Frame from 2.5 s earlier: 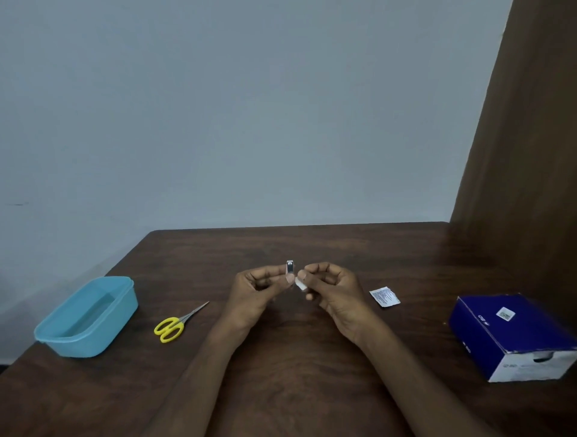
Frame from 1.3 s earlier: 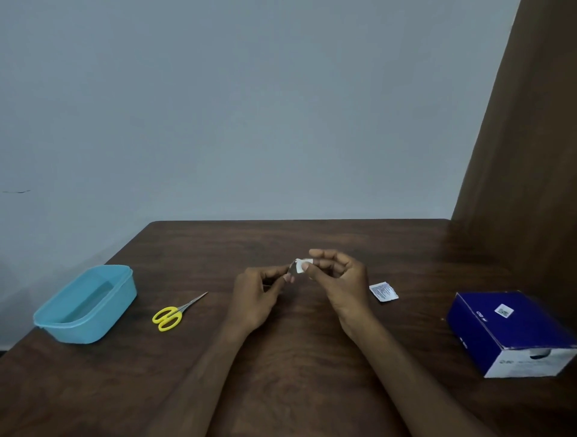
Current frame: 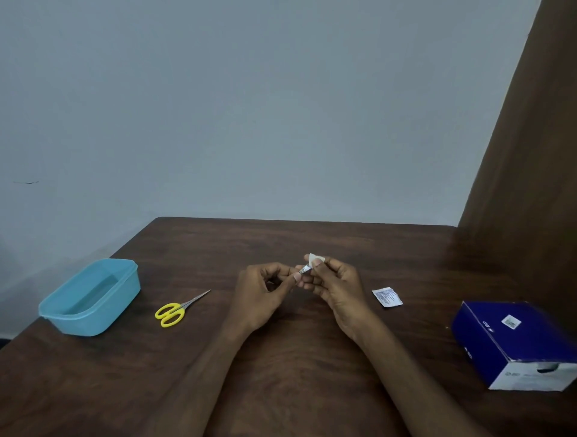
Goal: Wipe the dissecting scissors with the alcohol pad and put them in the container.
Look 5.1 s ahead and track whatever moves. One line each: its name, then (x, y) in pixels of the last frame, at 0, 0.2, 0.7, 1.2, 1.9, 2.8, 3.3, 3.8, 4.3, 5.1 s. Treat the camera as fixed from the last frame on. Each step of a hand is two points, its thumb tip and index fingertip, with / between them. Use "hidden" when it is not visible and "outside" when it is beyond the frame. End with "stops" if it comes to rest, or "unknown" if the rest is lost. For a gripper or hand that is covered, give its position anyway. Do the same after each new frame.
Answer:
white alcohol pad: (316, 259) (301, 270) (303, 269) (312, 263) (306, 267) (317, 272) (325, 265) (318, 269) (323, 265) (315, 277)
left hand: (297, 275)/(299, 279) (298, 277)/(301, 280) (298, 279)/(302, 277) (294, 274)/(292, 274) (298, 278)/(296, 274) (300, 277)/(305, 279) (308, 286)/(313, 291) (302, 281)/(306, 286) (308, 283)/(312, 288) (311, 285)/(316, 289)
right hand: (312, 261)/(304, 260) (302, 272)/(306, 259) (303, 271)/(307, 259) (309, 263)/(306, 261) (303, 265)/(308, 257) (309, 278)/(318, 274) (315, 263)/(309, 270) (312, 273)/(322, 274) (317, 272)/(325, 266) (317, 269)/(322, 265)

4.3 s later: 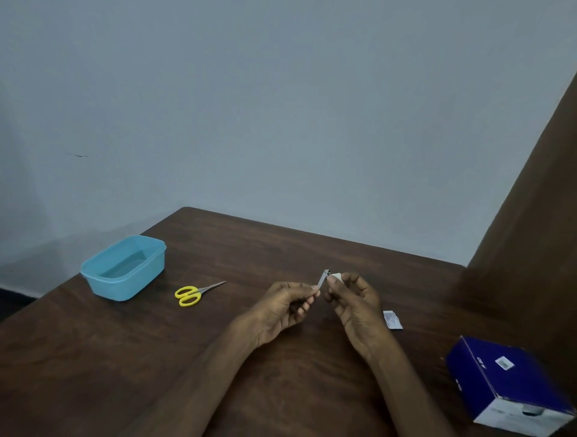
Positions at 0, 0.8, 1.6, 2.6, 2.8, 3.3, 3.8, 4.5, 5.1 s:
metal nail clipper: (322, 279) (327, 285) (329, 290) (329, 290) (333, 298) (338, 298) (334, 284) (324, 279) (316, 272)
white alcohol pad: (335, 277) (327, 286) (325, 299) (326, 294) (335, 287) (333, 283) (332, 281) (327, 286) (340, 284)
left hand: (319, 291)/(322, 296) (321, 294)/(325, 298) (324, 300)/(321, 310) (327, 304)/(324, 315) (328, 306)/(327, 311) (318, 284)/(312, 289) (320, 280)/(326, 274) (318, 275)/(324, 273) (316, 280)/(318, 270)
right hand: (328, 282)/(337, 278) (330, 280)/(334, 277) (322, 292)/(326, 286) (326, 287)/(328, 289) (338, 280)/(331, 289) (337, 274)/(333, 282) (334, 274)/(331, 277) (329, 284)/(334, 275) (341, 280)/(346, 277)

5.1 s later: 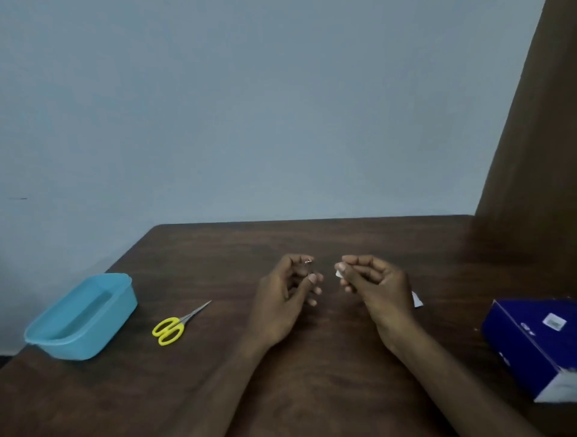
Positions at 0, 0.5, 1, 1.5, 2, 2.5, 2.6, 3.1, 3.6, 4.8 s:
metal nail clipper: (308, 267) (323, 274) (319, 278) (318, 268) (318, 272) (322, 272) (321, 280) (322, 273) stops
white alcohol pad: (339, 273) (334, 262) (325, 272) (335, 258) (336, 267) (316, 276) (325, 268) (349, 256) (333, 264) (330, 263)
left hand: (310, 276)/(310, 263) (317, 280)/(322, 274) (318, 284)/(319, 280) (313, 275)/(317, 277) (316, 284)/(316, 276) (319, 283)/(296, 258) (324, 285)/(299, 262) (317, 281)/(306, 254) (320, 280)/(319, 272) (321, 280)/(318, 275)
right hand: (340, 268)/(344, 263) (337, 267)/(338, 259) (333, 274)/(327, 267) (349, 268)/(343, 258) (338, 269)/(338, 269) (331, 281)/(321, 273) (338, 274)/(331, 270) (355, 258)/(351, 255) (335, 273)/(333, 269) (332, 271)/(332, 268)

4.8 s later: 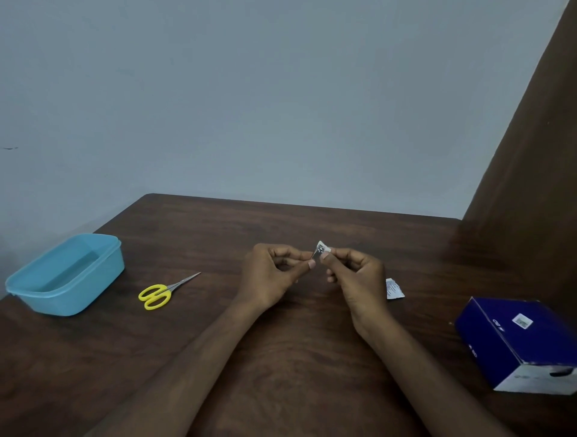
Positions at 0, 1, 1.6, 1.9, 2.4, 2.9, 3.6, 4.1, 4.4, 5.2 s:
white alcohol pad: (323, 248) (316, 262) (325, 246) (309, 261) (340, 243) (325, 254) (325, 248) (339, 247) (313, 255) (309, 258)
left hand: (312, 263)/(310, 257) (313, 265)/(309, 261) (313, 271)/(311, 267) (310, 266)/(285, 247) (310, 263)/(283, 250) (315, 256)/(311, 248) (313, 265)/(309, 262) (315, 264)/(310, 259) (313, 266)/(308, 266) (310, 268)/(305, 268)
right hand: (323, 255)/(324, 252) (316, 263)/(316, 267) (333, 252)/(330, 247) (312, 272)/(311, 266) (348, 248)/(347, 249) (326, 256)/(324, 256) (333, 250)/(330, 251) (345, 247)/(343, 249) (317, 259)/(317, 264) (309, 263)/(313, 264)

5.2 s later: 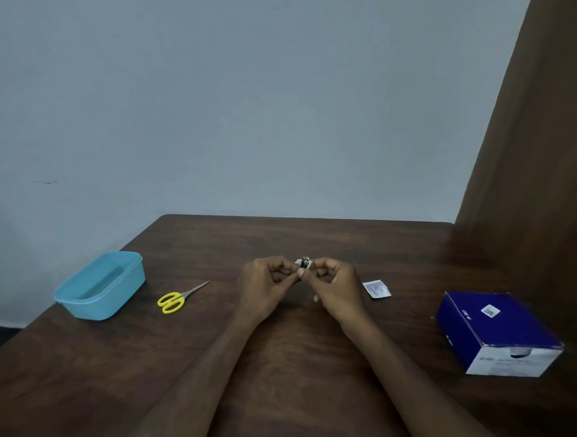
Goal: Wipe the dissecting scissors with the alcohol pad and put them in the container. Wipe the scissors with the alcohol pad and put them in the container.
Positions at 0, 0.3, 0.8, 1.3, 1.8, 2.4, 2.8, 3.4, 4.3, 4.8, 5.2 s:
metal nail clipper: (304, 264) (303, 260) (304, 259) (300, 267) (299, 263) (298, 263) (293, 260) (258, 270) (86, 252) hidden hidden
white alcohol pad: (301, 263) (303, 262) (302, 263) (306, 266) (303, 264) (302, 264) (302, 262) (281, 286) (182, 302) (184, 291) (205, 277)
left hand: (303, 272)/(299, 272) (303, 271)/(300, 274) (304, 269)/(302, 278) (296, 262)/(297, 261) (296, 264)/(296, 257) (295, 260)/(295, 257) (286, 257)/(284, 252) (260, 274)/(260, 264) (90, 260)/(86, 247) (110, 277)/(111, 268) (156, 266)/(154, 264)
right hand: (301, 267)/(305, 268) (300, 265)/(305, 269) (305, 260)/(308, 273) (307, 268)/(309, 265) (300, 264)/(304, 266) (304, 262)/(303, 261) (307, 267)/(309, 267) (286, 290)/(287, 290) (185, 298)/(186, 297) (189, 289)/(190, 289) (211, 275)/(212, 278)

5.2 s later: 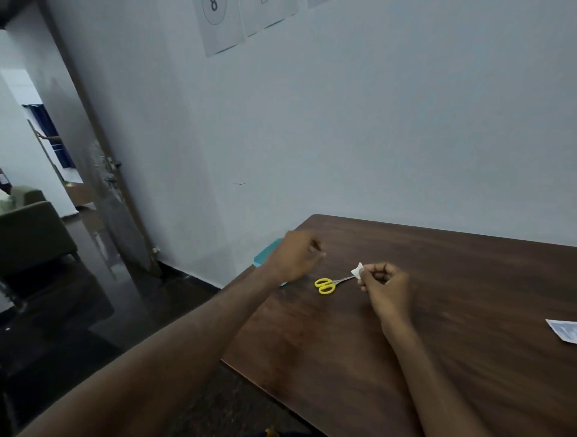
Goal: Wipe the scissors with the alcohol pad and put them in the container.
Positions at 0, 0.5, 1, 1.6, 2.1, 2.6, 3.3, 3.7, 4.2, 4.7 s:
white alcohol pad: (357, 271) (371, 276) (409, 307) (460, 353) (461, 349) (463, 351) (472, 354) (483, 355) (481, 352) (490, 281)
yellow-handled scissors: (332, 284) (330, 287) (335, 287) (421, 335) (449, 353) (455, 358) (457, 354) (463, 366) (463, 369) (460, 297)
left hand: (319, 254)/(317, 252) (337, 288)/(329, 275) (334, 294)/(334, 280) (418, 344)/(417, 322) (441, 362)/(448, 350) (452, 376)/(451, 378) (452, 359)/(446, 370) (474, 389)/(440, 380) (481, 395)/(430, 382) (472, 311)/(437, 298)
right hand: (362, 270)/(363, 273) (374, 275)/(376, 279) (419, 310)/(420, 311) (461, 356)/(465, 359) (459, 354)/(466, 355) (461, 355)/(458, 357) (467, 357)/(464, 354) (479, 358)/(472, 359) (466, 352)/(469, 360) (482, 277)/(484, 282)

